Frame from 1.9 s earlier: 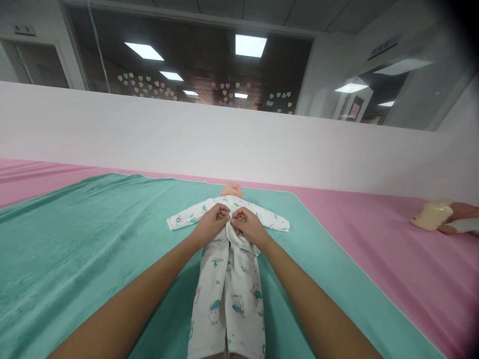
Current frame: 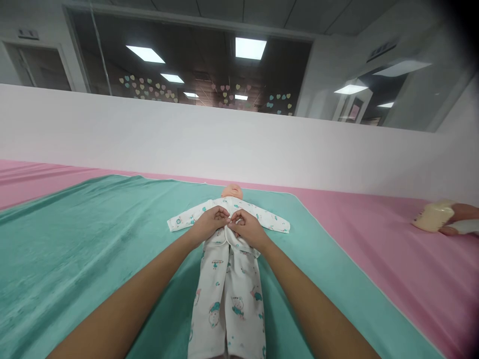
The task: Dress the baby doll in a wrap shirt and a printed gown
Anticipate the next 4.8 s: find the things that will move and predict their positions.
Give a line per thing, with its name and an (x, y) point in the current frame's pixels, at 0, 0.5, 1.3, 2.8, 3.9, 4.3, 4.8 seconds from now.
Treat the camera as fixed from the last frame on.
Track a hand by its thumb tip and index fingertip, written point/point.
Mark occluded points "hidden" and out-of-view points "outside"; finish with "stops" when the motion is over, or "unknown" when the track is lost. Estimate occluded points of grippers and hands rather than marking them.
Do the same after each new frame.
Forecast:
left hand: (231, 218)/(230, 216) (231, 218)/(229, 218) (230, 220)/(227, 218) (232, 221)/(228, 220) (228, 226)/(227, 220) (226, 226)/(228, 221) (230, 223)/(230, 226)
right hand: (230, 225)/(232, 222) (231, 226)/(233, 222) (232, 223)/(235, 222) (231, 225)/(234, 234) stops

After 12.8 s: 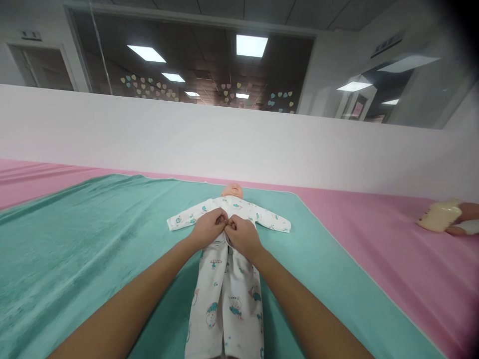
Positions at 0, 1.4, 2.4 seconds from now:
left hand: (224, 222)/(227, 223) (196, 211)/(195, 217) (162, 215)/(157, 206)
right hand: (231, 227)/(232, 231) (267, 217)/(266, 220) (293, 215)/(295, 219)

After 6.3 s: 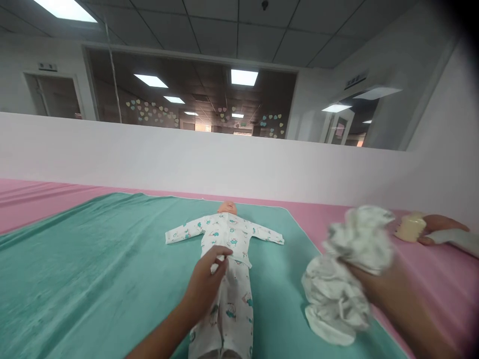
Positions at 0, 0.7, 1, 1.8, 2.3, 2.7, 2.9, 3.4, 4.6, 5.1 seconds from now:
left hand: (224, 259)/(232, 255) (225, 217)/(230, 213) (222, 217)/(228, 212) (225, 219)/(232, 217) (220, 225)/(227, 222) (221, 225)/(229, 223) (221, 225)/(229, 223) (221, 226)/(230, 223) (222, 228)/(231, 225) (222, 228)/(230, 227)

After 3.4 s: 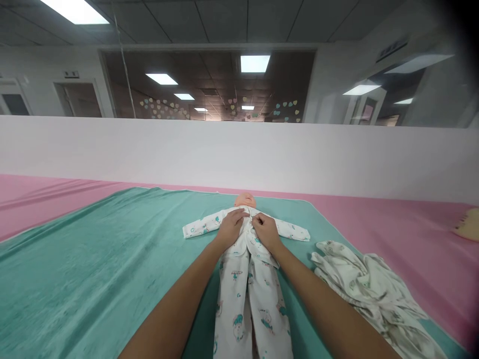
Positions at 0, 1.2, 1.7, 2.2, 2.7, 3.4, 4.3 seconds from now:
left hand: (241, 219)/(250, 216) (242, 222)/(251, 218) (241, 221)/(250, 221) (241, 220)/(248, 223) (241, 220)/(248, 222) (241, 223)/(249, 228) (244, 233)/(248, 232)
right hand: (255, 220)/(256, 226) (254, 220)/(254, 228) (253, 221)/(253, 228) (252, 222)/(252, 227) (250, 225)/(252, 228) (259, 222)/(259, 225) (253, 240)/(255, 247)

